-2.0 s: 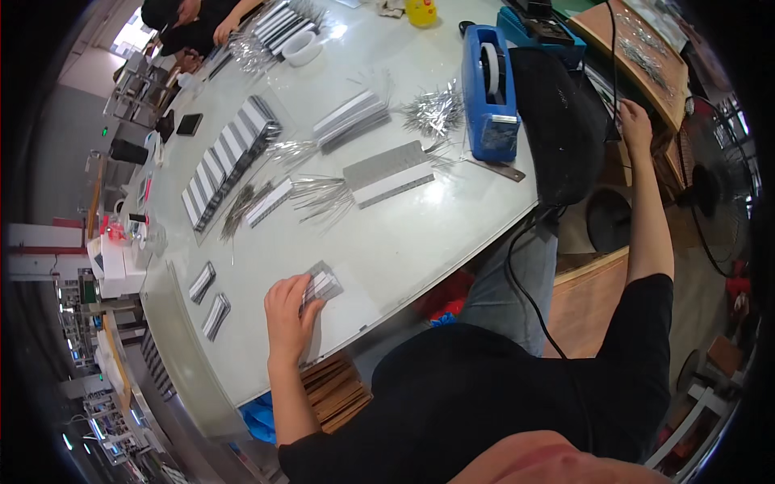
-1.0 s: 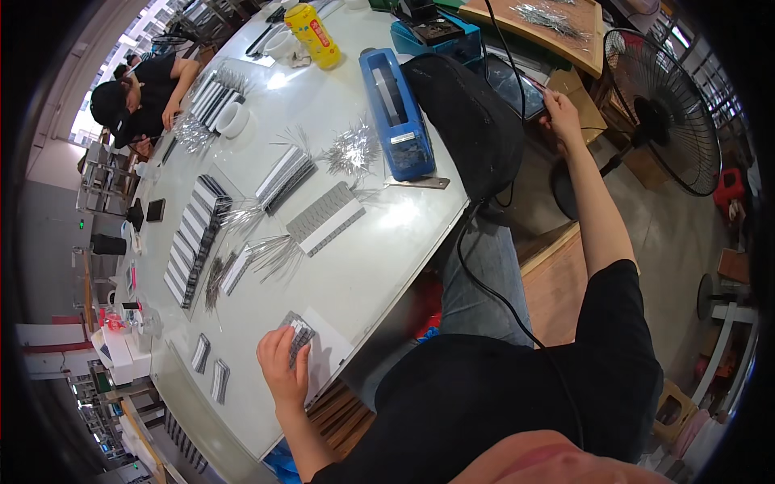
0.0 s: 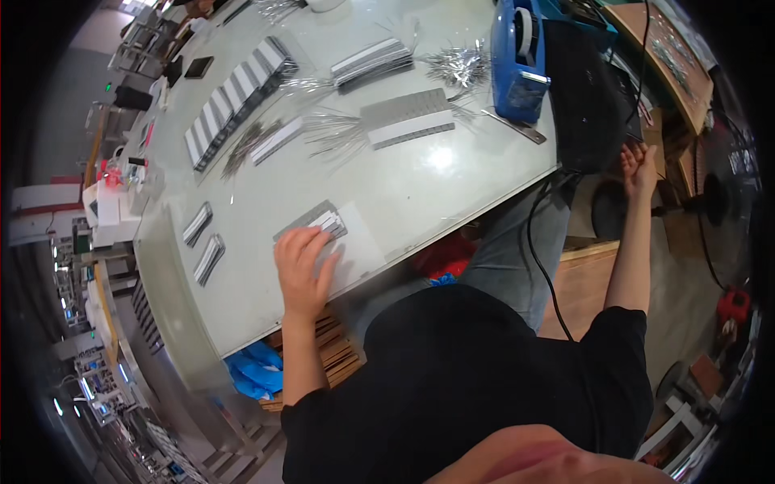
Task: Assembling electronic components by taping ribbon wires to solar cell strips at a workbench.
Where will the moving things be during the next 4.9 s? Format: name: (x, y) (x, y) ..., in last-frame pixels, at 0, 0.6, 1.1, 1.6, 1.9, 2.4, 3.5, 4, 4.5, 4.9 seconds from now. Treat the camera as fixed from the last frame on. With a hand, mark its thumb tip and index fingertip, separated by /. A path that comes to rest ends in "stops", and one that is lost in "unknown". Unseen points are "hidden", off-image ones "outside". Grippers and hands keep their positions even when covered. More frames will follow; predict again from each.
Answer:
solar cell strip with gray back, white tape and blue face: (408, 119) (408, 119) (408, 119) (408, 119) (408, 119) (408, 119) (408, 119) (397, 131) stops
black smartphone: (627, 106) (612, 99) (619, 108) hidden hidden hidden hidden hidden hidden hidden
left hand: (331, 259)/(323, 239) (301, 266)/(296, 254) (294, 265)/(291, 253) (272, 268)/(272, 255) (270, 265)/(271, 252) (292, 287)/(288, 276) (326, 353)/(361, 283) (350, 280)/(363, 259) (354, 281)/(364, 260) (372, 275)/(375, 260)
right hand: (648, 144)/(631, 137) (638, 126)/(626, 126) (639, 122)/(629, 123) (630, 247)/(627, 248) (597, 280)/(589, 285) (539, 302)/(542, 304) (435, 122)/(425, 96) (415, 136)/(400, 121) (416, 139)/(405, 121) (428, 150)/(413, 128)

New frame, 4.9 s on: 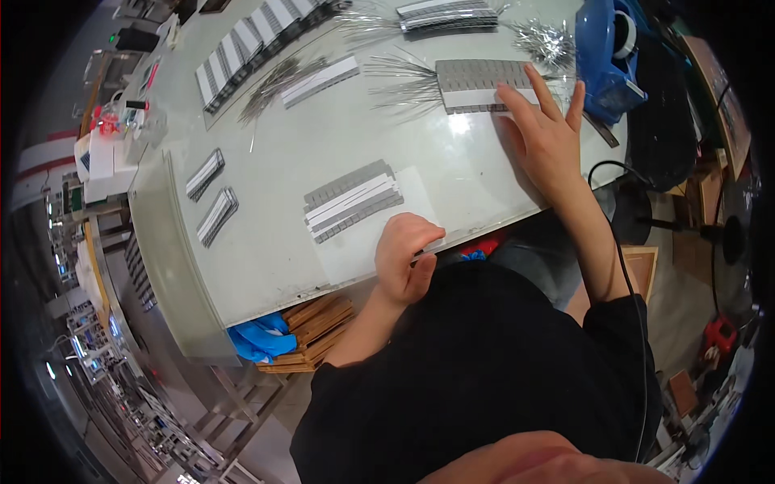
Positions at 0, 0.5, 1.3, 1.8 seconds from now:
solar cell strip with gray back, white tape and blue face: (489, 97) (493, 96) (505, 165) (499, 162)
left hand: (438, 253)/(440, 235) (442, 254)/(444, 233) (496, 246)/(501, 218) (500, 235)/(507, 192)
right hand: (510, 120)/(503, 93) (475, 171)/(485, 118) (557, 195)/(569, 168) (642, 358)/(639, 284)

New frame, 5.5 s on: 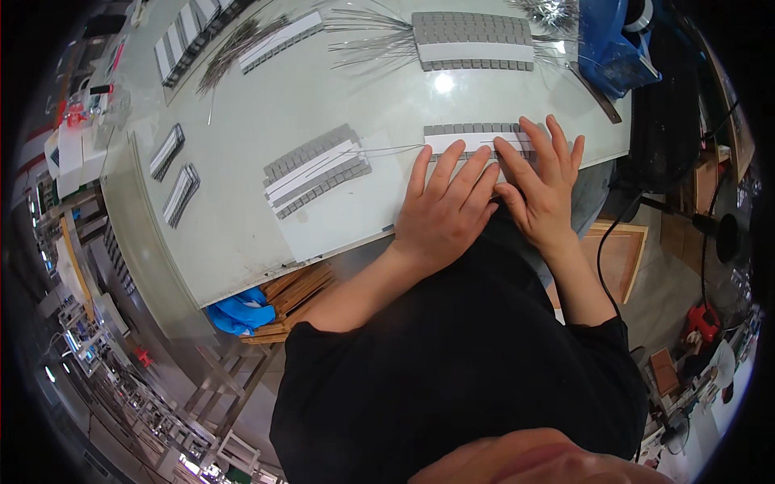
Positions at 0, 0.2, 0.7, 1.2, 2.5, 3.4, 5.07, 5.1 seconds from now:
right hand: (492, 184)/(499, 145) (495, 184)/(499, 145) (497, 175)/(501, 136) (421, 137)/(431, 126) (500, 137)/(511, 139) (508, 144)/(522, 142) (532, 141)/(531, 134) (532, 145)/(530, 139)

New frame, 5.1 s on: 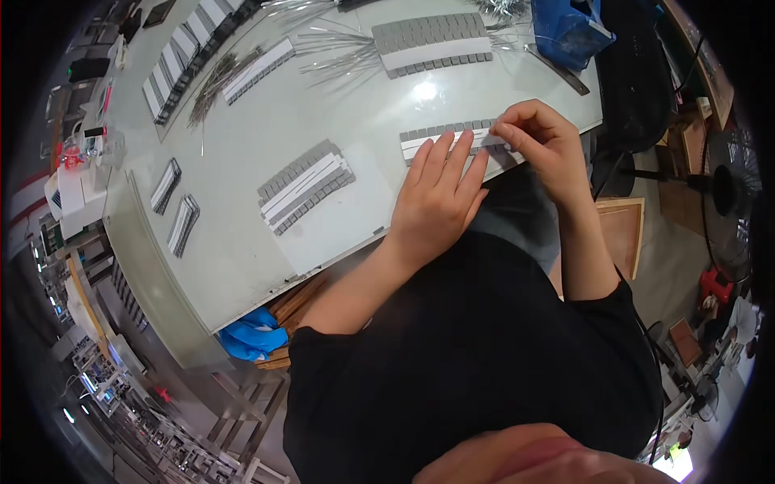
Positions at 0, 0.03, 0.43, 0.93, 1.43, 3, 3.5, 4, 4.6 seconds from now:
solar cell strip with gray back, white tape and blue face: (457, 140) (456, 140) (455, 142) (454, 143) (466, 139) (438, 159) (439, 171) (443, 169) (447, 167)
small thread snips with pink handles: hidden hidden hidden hidden hidden (655, 35) (512, 124) (509, 134) (510, 136)
left hand: (479, 193)/(482, 155) (479, 194)/(481, 154) (479, 193)/(479, 157) (480, 192)/(482, 153) (470, 163)/(464, 121) (439, 183)/(428, 134) (444, 192)/(438, 150) unknown
right hand: (502, 127)/(500, 121) (502, 131)/(500, 126) (492, 139)/(494, 129) (498, 110)/(508, 92) (515, 103)/(521, 91) (678, 62)/(660, 34) (524, 136)/(503, 117) (515, 138)/(503, 122) (516, 138)/(505, 127)

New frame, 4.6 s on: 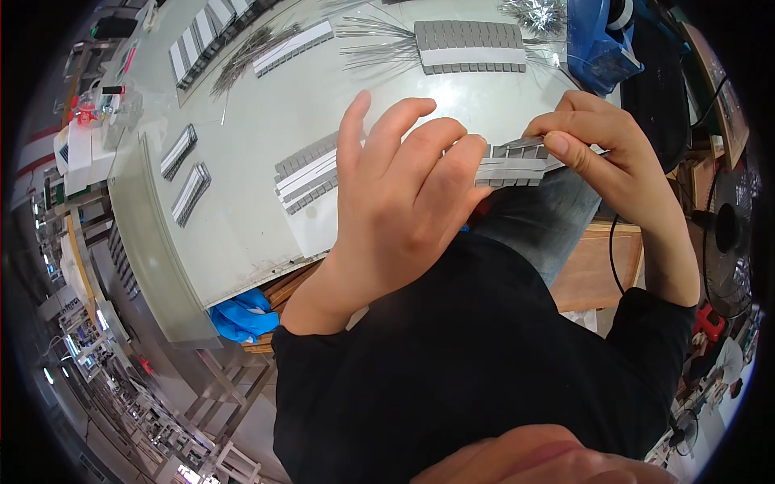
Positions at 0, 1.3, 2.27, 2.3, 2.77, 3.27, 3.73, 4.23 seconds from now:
solar cell strip with gray back, white tape and blue face: (477, 165) (483, 174) (475, 183) (476, 183) (476, 180) (475, 177) (475, 174) (436, 181)
small thread snips with pink handles: (539, 144) (560, 98) (545, 162) (544, 164) (540, 162) (538, 160) (537, 155) hidden
left hand: (476, 187)/(478, 144) (478, 197)/(480, 149) (464, 198)/(475, 162) (464, 198)/(475, 162) unknown
right hand: (545, 146)/(534, 135) (545, 121)/(532, 129) (546, 189)/(548, 152) (545, 191)/(547, 154) (545, 190)/(544, 157) (539, 181)/(540, 157) (541, 173)/(542, 156) unknown

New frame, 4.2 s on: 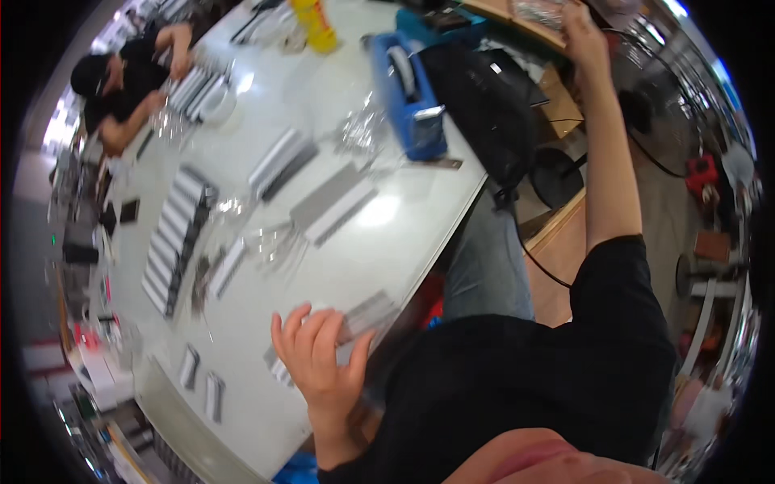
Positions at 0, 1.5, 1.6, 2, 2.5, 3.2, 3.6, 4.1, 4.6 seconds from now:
solar cell strip with gray back, white tape and blue face: (354, 324) (261, 360) (288, 345) (332, 323) (338, 318) (341, 320) (315, 352) (296, 343) (291, 337)
left hand: (364, 335)/(338, 317) (252, 394)/(275, 326) (276, 383)/(302, 309) (321, 358)/(335, 289) (325, 353)/(341, 287) (327, 353)/(345, 285) (309, 391)/(322, 318) (312, 353)/(284, 342) (302, 347)/(271, 332)

